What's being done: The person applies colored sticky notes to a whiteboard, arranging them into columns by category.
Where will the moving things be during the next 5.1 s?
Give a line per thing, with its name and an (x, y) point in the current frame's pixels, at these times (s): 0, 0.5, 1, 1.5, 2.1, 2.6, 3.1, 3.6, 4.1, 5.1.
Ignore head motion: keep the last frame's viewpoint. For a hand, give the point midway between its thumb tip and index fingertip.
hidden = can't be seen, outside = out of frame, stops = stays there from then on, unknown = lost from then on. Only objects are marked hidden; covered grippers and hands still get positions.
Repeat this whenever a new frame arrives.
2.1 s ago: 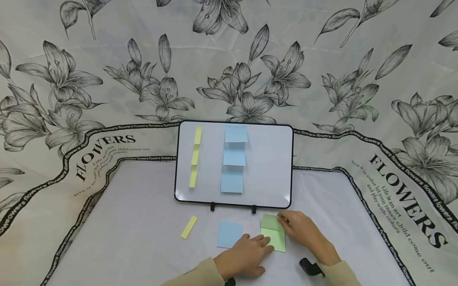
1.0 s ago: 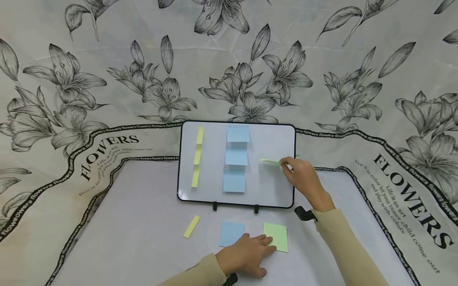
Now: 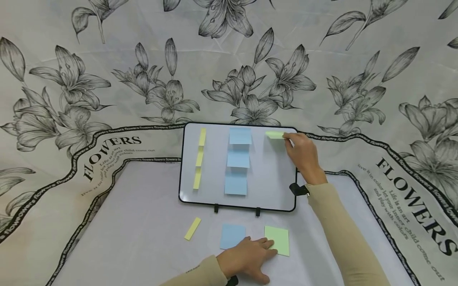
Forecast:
right hand: (292, 138) (290, 136) (286, 146) (282, 155) (277, 160) (277, 162) (276, 164) (277, 165) (277, 163) (282, 176)

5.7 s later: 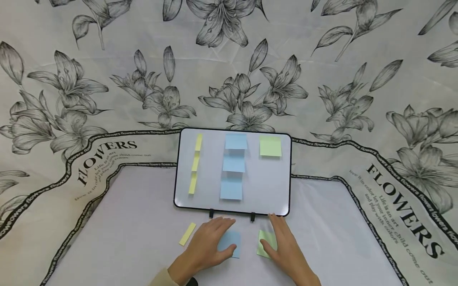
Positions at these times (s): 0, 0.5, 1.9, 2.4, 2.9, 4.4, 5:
green square sticky note: (266, 243) (266, 243) (268, 244) (268, 243) (268, 240) (271, 233) (272, 226)
left hand: (243, 232) (234, 245) (259, 259) (269, 269) (273, 269) (274, 264) (274, 264)
right hand: (272, 226) (272, 245) (278, 249) (281, 250) (280, 244) (285, 230) (286, 220)

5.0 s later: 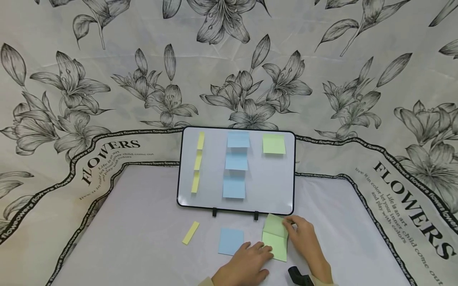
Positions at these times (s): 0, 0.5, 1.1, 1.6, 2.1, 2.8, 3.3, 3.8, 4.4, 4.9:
green square sticky note: (276, 226) (284, 199) (279, 180) (275, 169) (274, 164) (272, 159) (271, 162) (271, 169) stops
right hand: (290, 220) (302, 199) (299, 182) (296, 172) (294, 166) (292, 161) (288, 166) (283, 174) (279, 182) (279, 185)

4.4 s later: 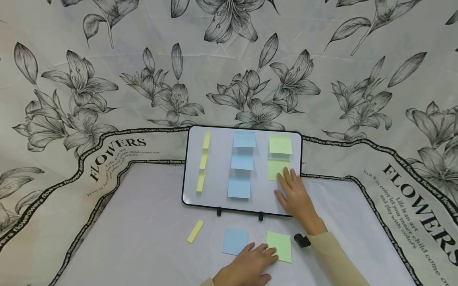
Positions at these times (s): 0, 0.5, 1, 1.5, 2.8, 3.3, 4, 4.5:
left hand: (283, 268) (283, 257) (283, 211) (285, 183) (304, 171) (296, 168) (293, 171) (307, 171)

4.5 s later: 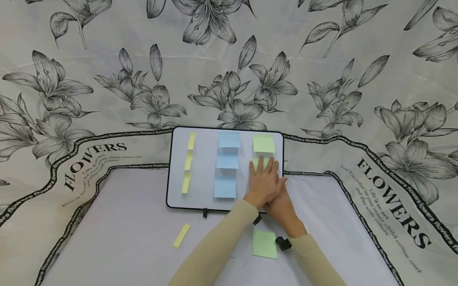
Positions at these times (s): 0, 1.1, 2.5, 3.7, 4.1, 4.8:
left hand: (288, 169) (263, 211) (233, 251) (261, 262) (265, 263) (266, 263)
right hand: (270, 188) (271, 222) (272, 245) (275, 242) stops

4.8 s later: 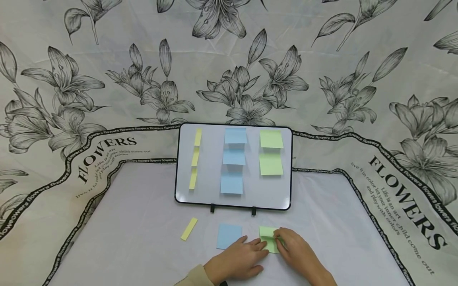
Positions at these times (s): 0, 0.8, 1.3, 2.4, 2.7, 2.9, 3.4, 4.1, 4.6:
green square sticky note: (268, 234) (269, 230) (269, 226) (268, 217) (272, 202) (270, 196) (270, 187) (270, 181) (270, 183)
right hand: (282, 238) (282, 228) (281, 222) (282, 209) (286, 201) (286, 198) (286, 190) (285, 185) (284, 186)

